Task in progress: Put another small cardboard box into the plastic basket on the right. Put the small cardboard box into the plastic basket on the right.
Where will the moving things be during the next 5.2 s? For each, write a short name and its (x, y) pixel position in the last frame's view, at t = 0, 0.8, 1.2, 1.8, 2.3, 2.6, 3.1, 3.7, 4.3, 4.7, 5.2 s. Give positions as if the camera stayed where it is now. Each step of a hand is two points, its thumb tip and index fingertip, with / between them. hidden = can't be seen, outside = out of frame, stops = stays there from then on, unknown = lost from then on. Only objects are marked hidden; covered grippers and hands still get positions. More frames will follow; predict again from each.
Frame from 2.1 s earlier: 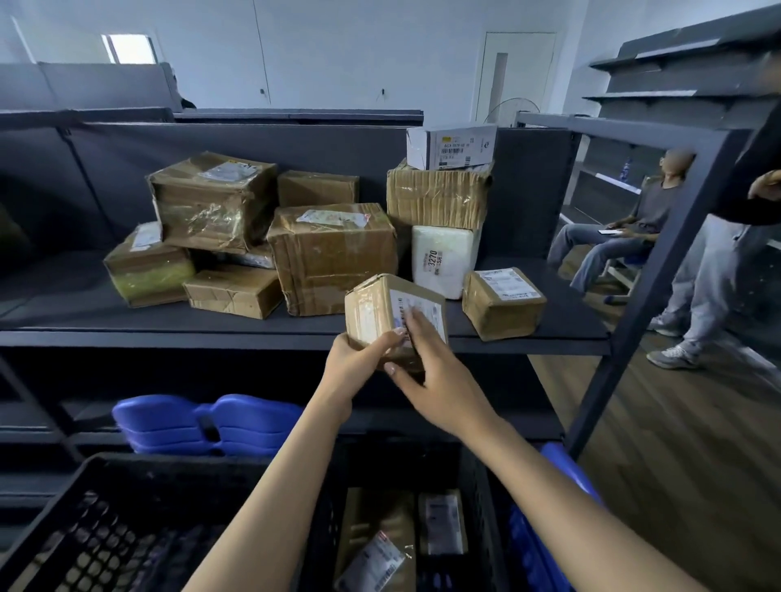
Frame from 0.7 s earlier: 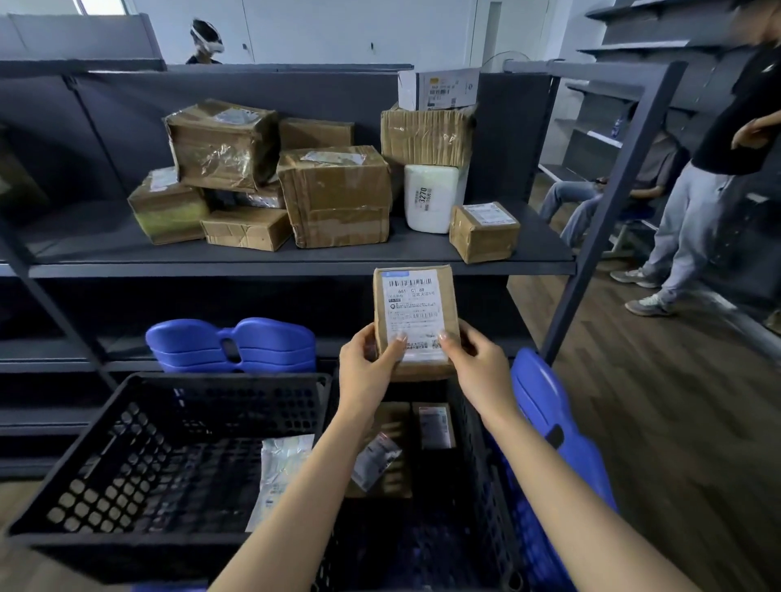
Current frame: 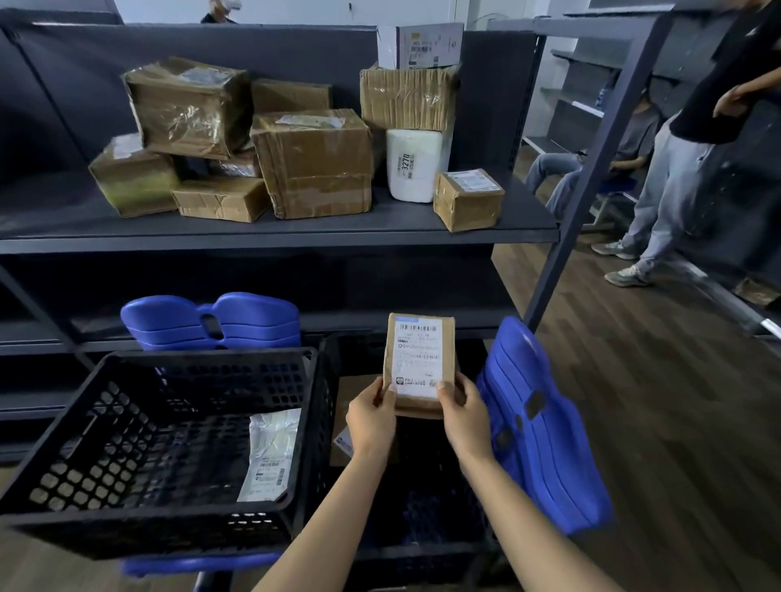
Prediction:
small cardboard box with blue-marked label: (419, 363) (428, 450) (427, 453) (426, 455) (425, 457) (424, 456) (426, 445) stops
left hand: (392, 386)/(383, 377) (404, 472)/(403, 466) (407, 475)/(407, 472) (413, 481)/(411, 472) (418, 488)/(416, 466) (415, 505)/(414, 463) (416, 504)/(415, 464) (404, 425)/(395, 394) (419, 264)/(401, 233) (436, 219)/(417, 194) (463, 183)/(449, 194)
right hand: (440, 380)/(452, 370) (445, 471)/(452, 457) (449, 469)/(453, 456) (446, 471)/(446, 467) (442, 470)/(458, 453) (444, 476)/(436, 453) (441, 481)/(429, 455) (440, 412)/(432, 378) (463, 268)/(477, 245) (476, 204)/(492, 188) (489, 182)/(496, 188)

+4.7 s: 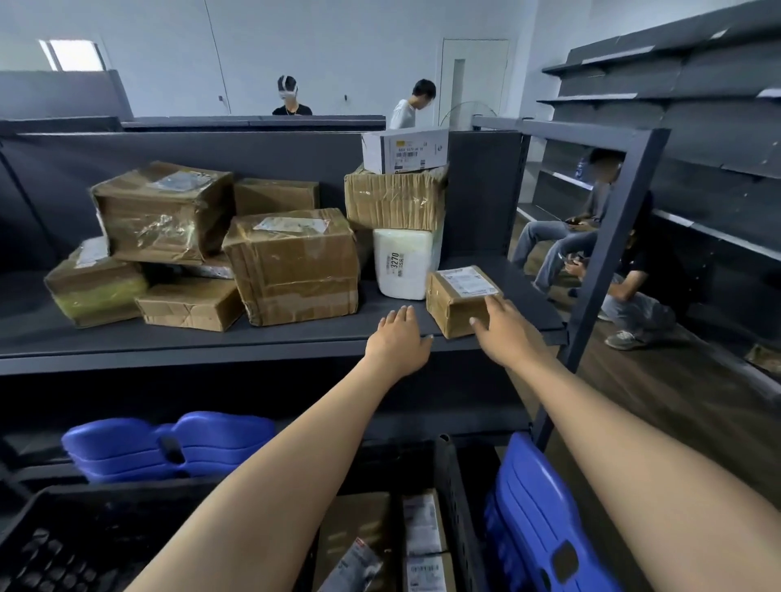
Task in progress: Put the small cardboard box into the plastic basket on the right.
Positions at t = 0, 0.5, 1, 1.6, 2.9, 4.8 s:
small cardboard box with white label: (463, 300) (466, 298) (466, 293) (409, 392) outside outside
left hand: (430, 334)/(407, 302) (458, 286)/(443, 294) (456, 297)/(451, 291) (383, 409)/(374, 380) outside/(304, 562) unknown
right hand: (474, 314)/(490, 293) (485, 282)/(494, 286) (487, 294)/(485, 292) (442, 404)/(430, 384) outside/(397, 570) outside

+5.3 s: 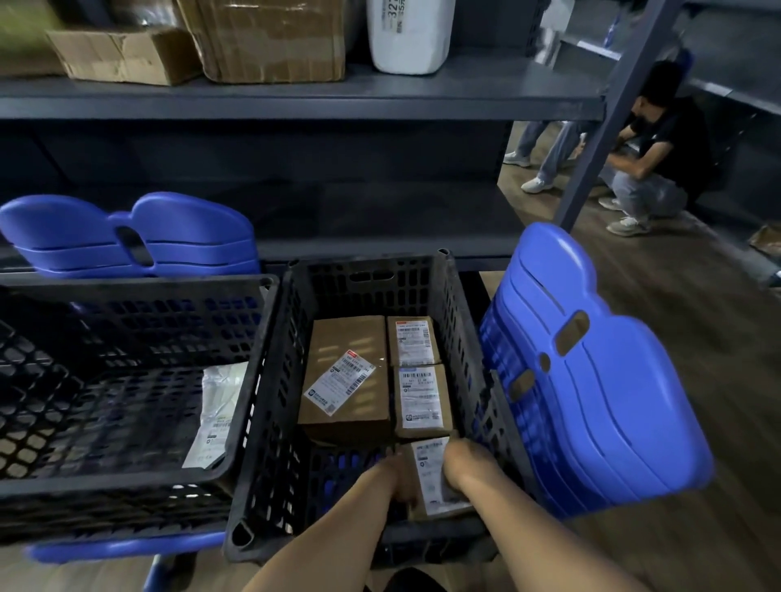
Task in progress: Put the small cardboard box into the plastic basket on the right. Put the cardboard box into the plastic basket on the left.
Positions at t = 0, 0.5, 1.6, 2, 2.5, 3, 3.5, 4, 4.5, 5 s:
left hand: (422, 483)/(420, 457) (414, 495)/(419, 445) (329, 207)/(300, 160) (199, 106)/(170, 62) outside outside outside outside outside outside
right hand: (457, 450)/(459, 449) (447, 460)/(452, 451) (392, 165)/(404, 128) (302, 95)/(329, 60) outside outside outside outside outside outside

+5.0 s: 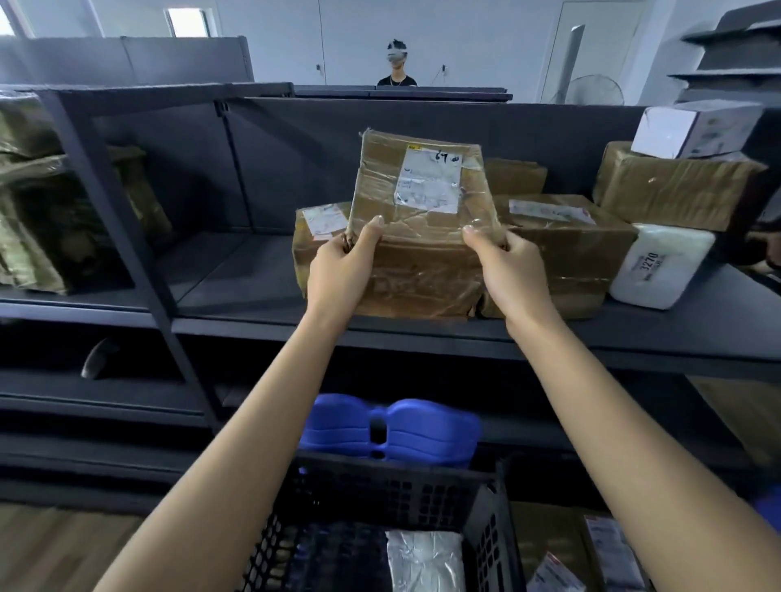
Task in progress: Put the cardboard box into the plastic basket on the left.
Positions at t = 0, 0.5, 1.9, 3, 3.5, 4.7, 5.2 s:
taped cardboard box marked 69: (421, 223) (409, 369) (319, 547) (330, 525) (308, 588) (305, 570) (303, 573)
left hand: (380, 216)/(382, 252) (345, 428)/(363, 428) outside (260, 584)/(275, 560) outside (270, 576)/(265, 576) (266, 578)/(272, 578)
right hand: (469, 221)/(464, 228) (467, 427)/(464, 402) outside/(375, 557) (363, 573)/(364, 552) outside outside outside

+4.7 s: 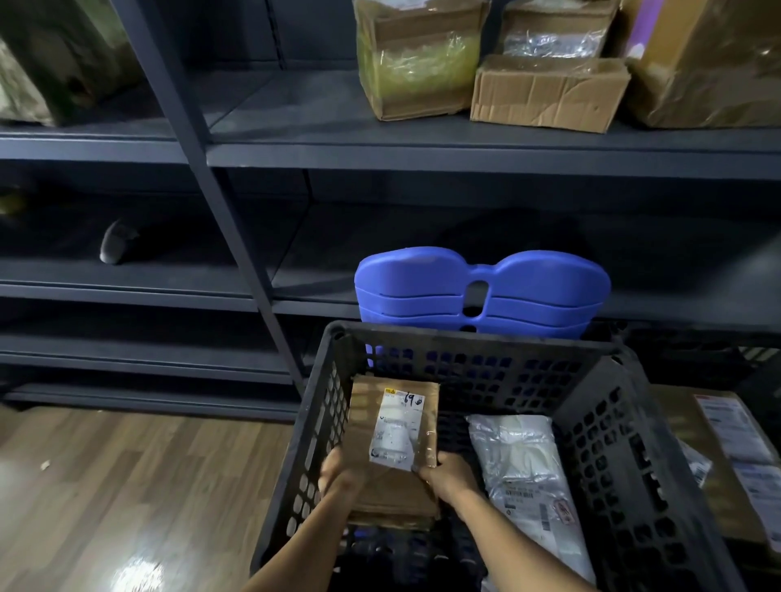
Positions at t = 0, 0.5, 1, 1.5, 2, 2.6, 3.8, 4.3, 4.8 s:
large cardboard box with red-printed label: (708, 59) (708, 59) (708, 59) (708, 59) (708, 59) (708, 59) (683, 65) (684, 66) (780, 36)
left hand: (358, 453)/(351, 454) (355, 455)/(360, 456) (385, 469)/(368, 430) (384, 458)/(366, 414) (422, 386)/(398, 327) (650, 166)/(588, 116) outside outside outside
right hand: (411, 470)/(416, 469) (408, 472)/(411, 474) (410, 458)/(425, 421) (419, 459)/(432, 414) (483, 377)/(505, 330) outside outside outside outside

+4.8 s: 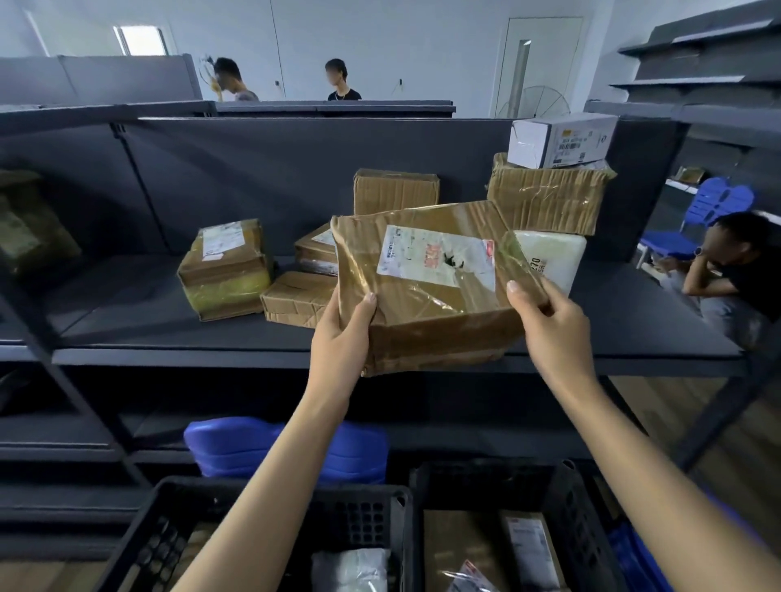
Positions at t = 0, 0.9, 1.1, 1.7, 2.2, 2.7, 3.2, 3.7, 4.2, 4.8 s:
large cardboard box with red-printed label: (433, 284) (310, 449) (306, 462) (315, 445) (386, 455) (324, 471) (292, 476) (281, 493) (293, 545) (309, 587)
left hand: (371, 294)/(369, 282) (128, 573)/(151, 517) outside/(132, 532) outside/(159, 556) outside (209, 540)/(214, 524) (165, 547)/(169, 514) (158, 550)/(172, 525) outside/(208, 577) outside
right hand: (513, 283)/(512, 269) (346, 591)/(411, 501) outside/(403, 529) outside/(307, 553) outside/(359, 538) (312, 564)/(330, 507) outside/(306, 507) (253, 574)/(309, 500) (289, 588)/(319, 545) outside

